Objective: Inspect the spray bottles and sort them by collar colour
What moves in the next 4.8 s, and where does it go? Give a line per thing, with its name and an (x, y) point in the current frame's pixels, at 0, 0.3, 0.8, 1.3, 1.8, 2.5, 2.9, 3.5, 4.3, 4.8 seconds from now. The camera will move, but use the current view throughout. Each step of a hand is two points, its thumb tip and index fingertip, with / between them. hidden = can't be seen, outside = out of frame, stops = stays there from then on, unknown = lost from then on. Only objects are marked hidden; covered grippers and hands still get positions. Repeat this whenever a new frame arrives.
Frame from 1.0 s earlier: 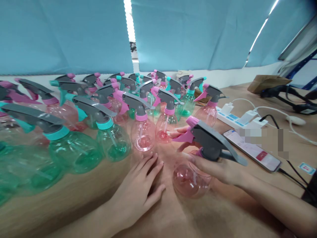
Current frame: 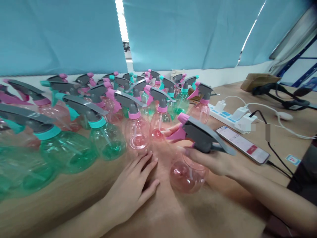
pink spray bottle with pink collar: (192, 159) (192, 156) (201, 135) (184, 113) stops
pink spray bottle with pink collar: (202, 107) (202, 107) (202, 107) (202, 107) (202, 107) (207, 111) (218, 142) (175, 181) (163, 168) (164, 167)
left hand: (158, 181)/(157, 161) (161, 178)/(161, 160) (174, 172)/(172, 155) (179, 167)/(178, 151) (179, 166)/(179, 151) (190, 164)/(190, 149) (204, 170)/(193, 136) (179, 215)/(169, 163) (148, 205)/(148, 171) (146, 199)/(148, 170)
right hand: (180, 146)/(174, 147) (176, 165)/(186, 154) (194, 142)/(200, 132) (178, 115)/(187, 110) (190, 115)/(195, 106) (203, 112)/(206, 106) (215, 148)/(212, 136) (161, 199)/(152, 148) (145, 154)/(147, 155) unknown

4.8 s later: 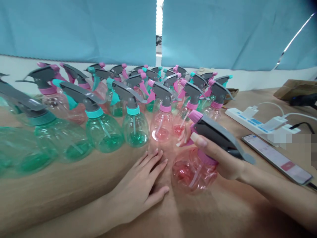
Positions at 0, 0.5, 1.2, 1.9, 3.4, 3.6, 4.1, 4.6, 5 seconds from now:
pink spray bottle with pink collar: (202, 159) (200, 157) (199, 158) (199, 159) (195, 151) (195, 152) (195, 151) (196, 152) (198, 153)

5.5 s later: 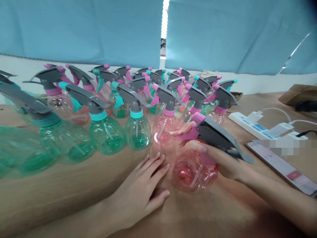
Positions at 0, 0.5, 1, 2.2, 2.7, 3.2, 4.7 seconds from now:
right hand: (192, 147)/(182, 154) (191, 146)/(186, 157) (191, 146)/(186, 156) (190, 143)/(203, 154) (189, 145)/(186, 157) (189, 145)/(189, 160) (191, 144)/(184, 150)

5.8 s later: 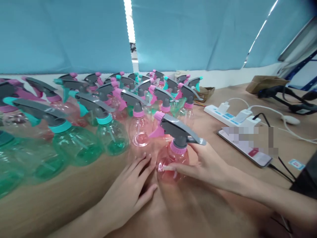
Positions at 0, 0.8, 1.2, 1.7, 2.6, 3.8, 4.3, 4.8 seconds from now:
pink spray bottle with pink collar: (175, 153) (211, 113) (204, 108) (204, 114) stops
left hand: (154, 184)/(157, 163) (191, 167)/(192, 152) (199, 156)/(199, 143) (197, 159)/(197, 145) outside unknown
right hand: (170, 168)/(171, 148) (211, 114)/(211, 110) (204, 108)/(204, 105) (218, 121)/(219, 110) outside unknown

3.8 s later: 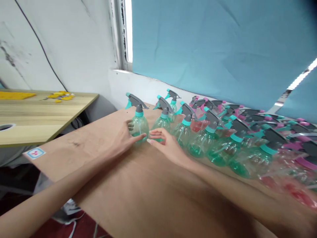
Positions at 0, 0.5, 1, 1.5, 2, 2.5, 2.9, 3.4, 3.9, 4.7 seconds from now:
green spray bottle with teal collar: (139, 123) (259, 199) outside outside outside outside outside outside outside outside
right hand: (149, 141)/(151, 134) (206, 182)/(201, 152) outside outside outside outside outside outside outside outside

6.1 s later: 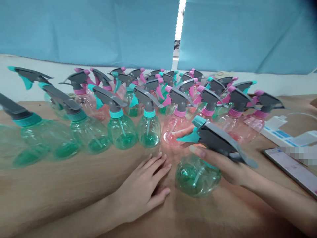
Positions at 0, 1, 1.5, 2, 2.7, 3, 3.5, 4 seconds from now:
right hand: (192, 148)/(180, 135) (191, 149)/(177, 139) (193, 148)/(184, 149) (198, 145)/(190, 152) (193, 145)/(181, 142) (192, 145)/(179, 138) (194, 147)/(182, 146) (195, 148)/(184, 147)

